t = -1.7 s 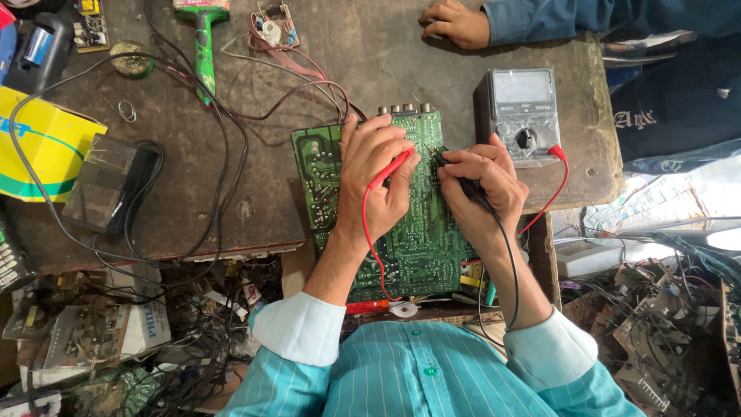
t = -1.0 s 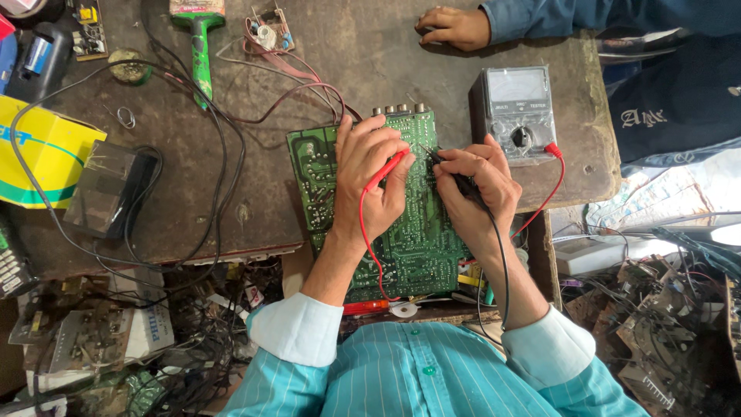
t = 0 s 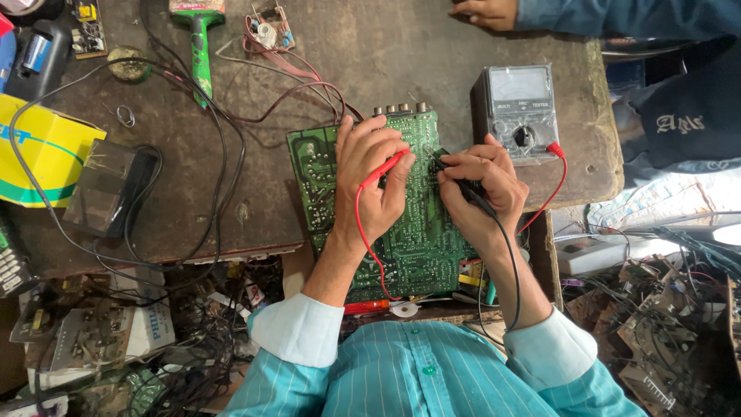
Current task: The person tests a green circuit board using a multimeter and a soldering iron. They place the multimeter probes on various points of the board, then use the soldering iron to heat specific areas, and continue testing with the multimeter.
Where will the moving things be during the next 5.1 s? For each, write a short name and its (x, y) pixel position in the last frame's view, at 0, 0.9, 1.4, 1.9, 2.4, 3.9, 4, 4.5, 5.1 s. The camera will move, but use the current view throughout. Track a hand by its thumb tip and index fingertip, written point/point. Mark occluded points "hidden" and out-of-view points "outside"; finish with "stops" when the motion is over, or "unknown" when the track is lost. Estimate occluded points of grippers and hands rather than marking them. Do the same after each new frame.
red multimeter probe: (386, 167) (385, 169) (386, 170) (386, 169) (387, 169) hidden hidden outside outside
black multimeter probe: (463, 184) (463, 184) (464, 183) (464, 182) (464, 180) hidden hidden (321, 2) (321, 2)
wooden drawer with tools: (463, 290) (463, 290) (463, 290) (463, 290) (463, 290) (463, 290) (463, 290) (463, 290) (447, 288)
left hand: (411, 155)/(405, 147) (411, 156)/(405, 148) (411, 156)/(406, 148) (411, 157)/(405, 148) (412, 157)/(407, 149) (371, 350)/(367, 344) (363, 354)/(358, 349) (340, 345)/(327, 348) (340, 324)/(320, 338)
right hand: (444, 173)/(450, 172) (443, 174)/(448, 172) (442, 171)/(449, 168) (443, 170)/(451, 167) (445, 169)/(451, 165) (615, 231)/(615, 211) (589, 192)/(589, 173) (513, 43)/(515, 29) (471, 306)/(484, 313)

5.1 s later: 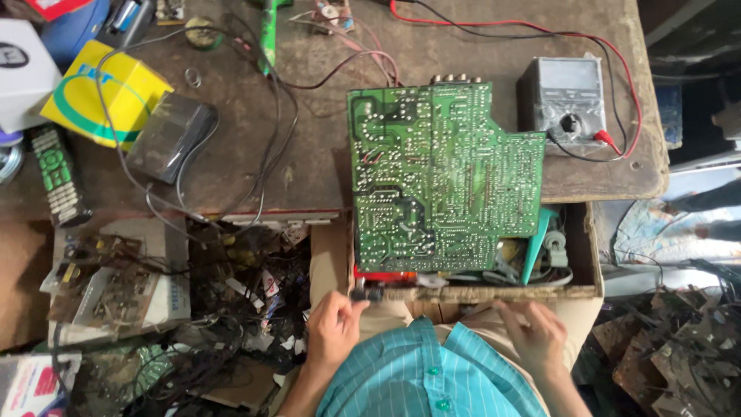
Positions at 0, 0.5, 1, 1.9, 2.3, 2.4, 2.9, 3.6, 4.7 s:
green circuit board: (440, 178) (440, 178) (446, 154) (449, 132) stops
wooden drawer with tools: (477, 278) (548, 226) stops
left hand: (365, 300)/(344, 310) (350, 260)/(331, 249) (372, 248)/(362, 233) (319, 176)/(299, 198) (317, 181)/(306, 196) (322, 177)/(310, 190) (324, 161)/(312, 178) (342, 151)/(326, 165) (358, 210)/(342, 191)
right hand: (500, 302)/(513, 311) (473, 277)/(496, 267) (472, 245)/(495, 239) (442, 303)/(457, 267) (431, 298)/(436, 270) (427, 293)/(432, 264) (429, 285)/(431, 245) (475, 319)/(488, 284) (443, 316)/(463, 316)

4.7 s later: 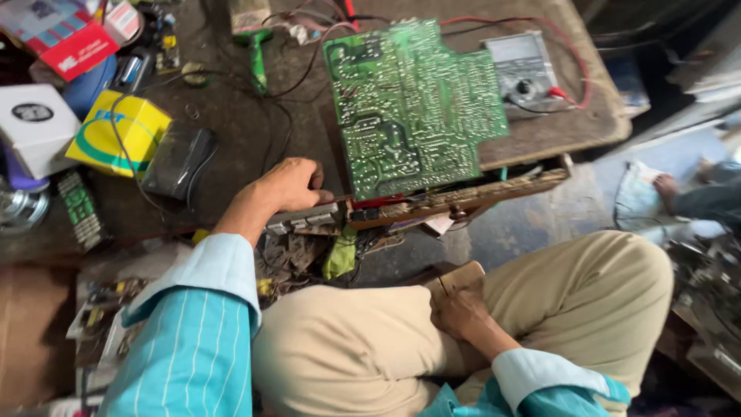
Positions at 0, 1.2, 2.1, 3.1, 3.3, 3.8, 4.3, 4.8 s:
green circuit board: (413, 111) (413, 111) (432, 139) (431, 132) (427, 134) (430, 134) (425, 123) (423, 124)
wooden drawer with tools: (463, 197) (478, 217) (470, 239) (482, 240) (478, 240) (524, 185) (539, 170) (539, 170)
left hand: (329, 201)/(314, 187) (352, 186)/(344, 173) (370, 200)/(365, 180) (337, 126)/(349, 155) (337, 128)/(347, 159) (332, 118)/(345, 155) (345, 119)/(348, 146) (343, 120)/(348, 145)
right hand: (432, 310)/(453, 310) (463, 271)/(469, 259) (530, 176)/(524, 169) (488, 285)/(498, 277) (484, 281)/(496, 269) (465, 245)/(467, 238) (435, 226)/(435, 224) (438, 226)/(438, 227)

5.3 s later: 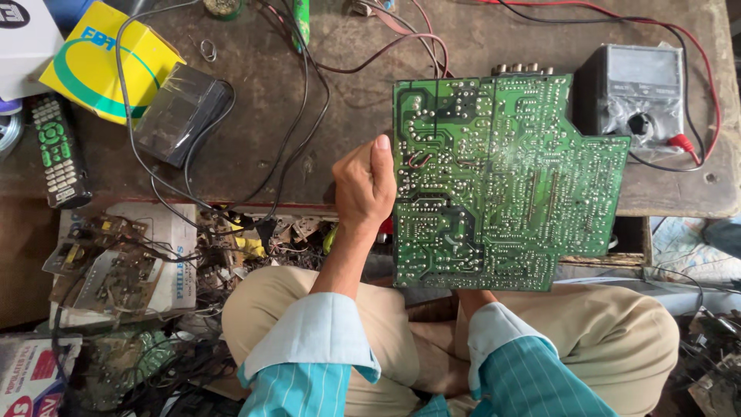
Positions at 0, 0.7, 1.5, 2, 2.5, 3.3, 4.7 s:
green circuit board: (500, 183) (502, 184) (506, 182) (487, 163) (483, 170) (495, 189) (495, 187)
yellow-handled soldering iron: hidden (569, 339) (407, 168) outside (254, 0) (625, 340) (572, 297)
left hand: (381, 138)/(380, 166) (375, 129)/(379, 163) (369, 141)/(366, 166) (369, 140)/(365, 163) (374, 148)/(367, 164) (380, 143)/(379, 173) (395, 149)/(388, 183)
right hand: (437, 238)/(435, 243) (576, 342)/(547, 336) (584, 110)/(528, 21) (245, 3)/outside outside (704, 404)/(661, 365) (604, 319)/(587, 300)

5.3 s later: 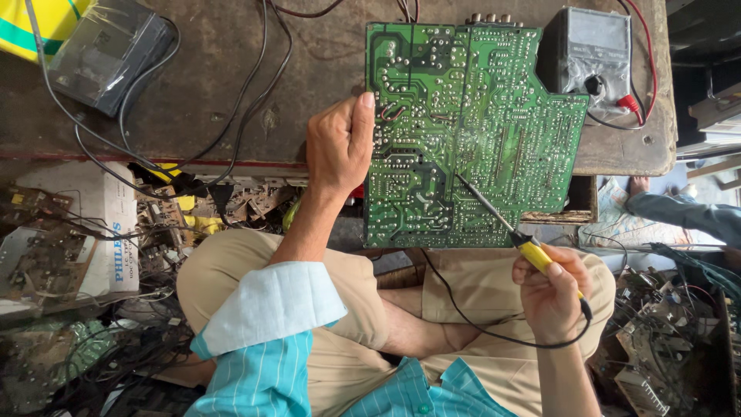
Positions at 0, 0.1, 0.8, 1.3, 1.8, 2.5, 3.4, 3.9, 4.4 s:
yellow-handled soldering iron: (530, 250) (545, 254) (530, 265) (527, 259) (536, 264) (528, 260) (524, 270) (516, 262) (525, 260)
right hand: (560, 268)/(546, 252) (570, 276)/(557, 259) (549, 290)/(550, 267) (551, 277)/(541, 261) (565, 284)/(551, 265) (556, 280)/(543, 262) (539, 289)/(538, 267) (545, 282)/(534, 265) (550, 280)/(538, 260)

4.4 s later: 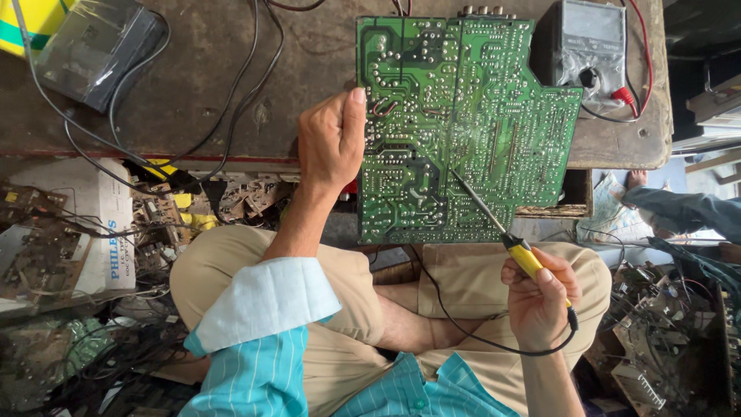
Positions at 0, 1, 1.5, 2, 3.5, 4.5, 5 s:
yellow-handled soldering iron: (522, 255) (503, 275) (492, 278) (526, 276) (535, 247) (534, 244) (538, 255)
right hand: (548, 275)/(535, 255) (507, 292)/(517, 275) (493, 300)/(502, 277) (531, 296)/(542, 278) (567, 264)/(556, 249) (557, 261)/(544, 244) (561, 272)/(555, 257)

